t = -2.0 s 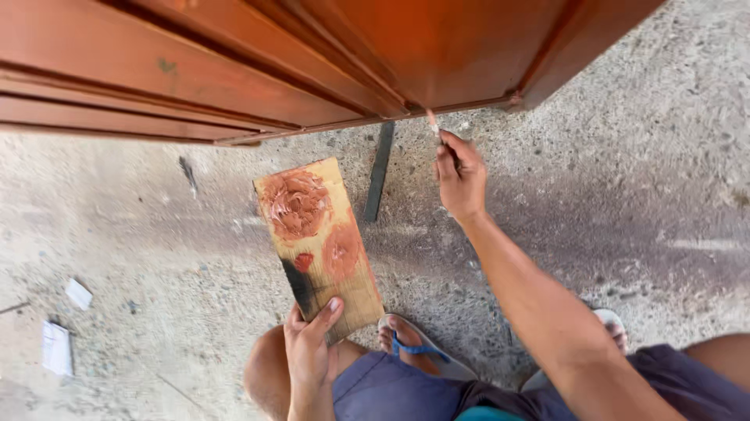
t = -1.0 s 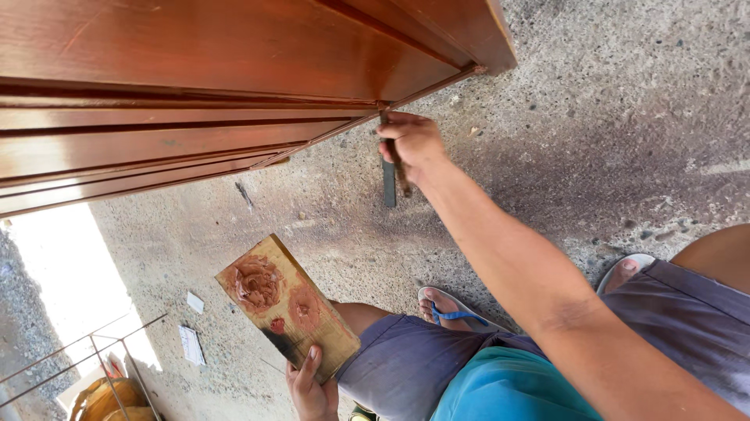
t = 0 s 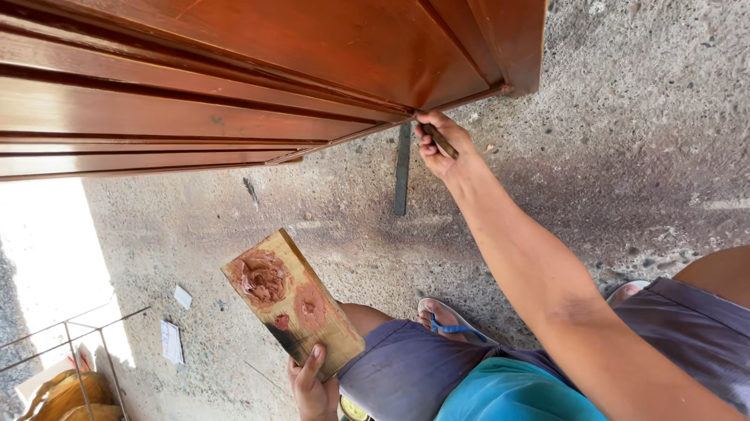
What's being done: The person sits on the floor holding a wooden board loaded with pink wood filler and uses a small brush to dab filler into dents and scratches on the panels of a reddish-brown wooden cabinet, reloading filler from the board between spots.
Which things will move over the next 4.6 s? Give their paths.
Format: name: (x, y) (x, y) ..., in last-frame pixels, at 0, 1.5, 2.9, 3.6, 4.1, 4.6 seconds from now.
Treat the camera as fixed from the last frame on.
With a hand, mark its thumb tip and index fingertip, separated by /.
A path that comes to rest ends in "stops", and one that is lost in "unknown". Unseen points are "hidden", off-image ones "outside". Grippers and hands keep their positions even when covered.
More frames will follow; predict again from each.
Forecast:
wooden board with pink filler: (293, 304) (294, 300) (318, 298) (323, 298) (321, 290) (410, 235)
small filler spatula with dark handle: (432, 133) (445, 151) (442, 114) (492, 123) (467, 110) (530, 244)
left hand: (317, 348)/(310, 327) (319, 345)/(314, 328) (342, 343)/(337, 321) (351, 344)/(344, 325) (349, 333)/(344, 313) (427, 285)/(414, 263)
right hand: (422, 120)/(423, 125) (436, 130)/(429, 127) (428, 99)/(429, 104) (464, 102)/(458, 104) (440, 93)/(438, 98) (530, 250)/(510, 220)

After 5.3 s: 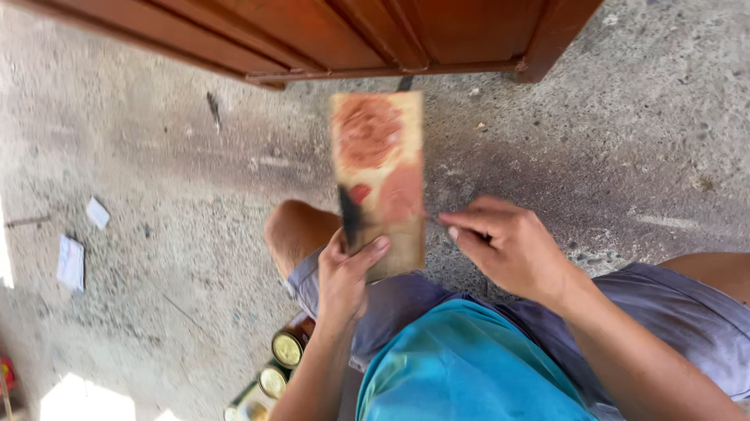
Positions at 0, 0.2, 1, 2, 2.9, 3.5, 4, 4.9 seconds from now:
wooden board with pink filler: (379, 185) (294, 204) (248, 254) (239, 248) (292, 235) (346, 213) (425, 157) (487, 218)
small filler spatula with dark handle: (475, 232) (462, 145) (431, 127) (416, 133) (426, 118) (458, 154) (492, 191) (604, 39)
left hand: (383, 243)/(373, 223) (313, 258)/(295, 234) (265, 306)/(260, 288) (249, 294)/(251, 280) (310, 285)/(300, 265) (355, 261)/(348, 242) (423, 219)/(418, 198) (455, 226)/(472, 213)
right hand: (457, 228)/(446, 212) (453, 143)/(452, 126) (424, 109)/(420, 99) (415, 123)/(412, 107) (428, 106)/(425, 93) (454, 143)/(450, 127) (482, 206)/(464, 188) (588, 46)/outside

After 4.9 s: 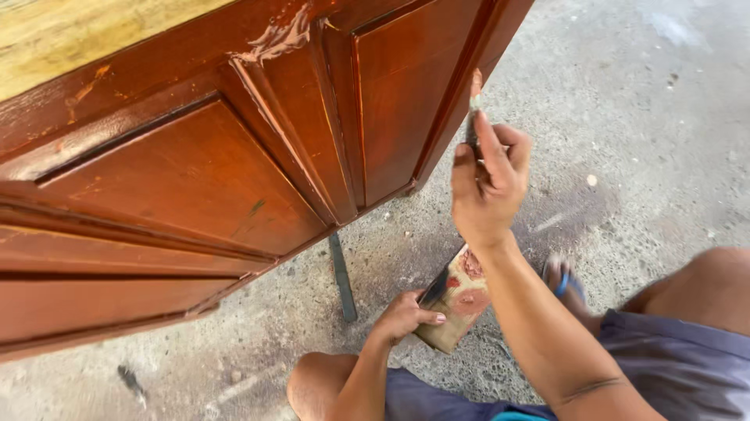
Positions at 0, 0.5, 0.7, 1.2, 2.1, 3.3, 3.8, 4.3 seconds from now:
wooden board with pink filler: (457, 296) (453, 284) (452, 285) (446, 283) (452, 275) stops
small filler spatula with dark handle: (475, 140) (472, 114) (467, 126) (464, 111) (472, 90) (483, 45) stops
left hand: (442, 319)/(442, 301) (438, 314)/(437, 295) (436, 311)/(436, 289) (431, 309)/(427, 287) (434, 305)/(432, 278) (428, 310)/(427, 291) stops
right hand: (466, 148)/(477, 118) (465, 122)/(480, 90) (460, 118)/(475, 86) (462, 108)/(473, 70) (469, 90)/(483, 53) (481, 57)/(499, 17) (482, 57)/(500, 20) (476, 59)/(493, 24)

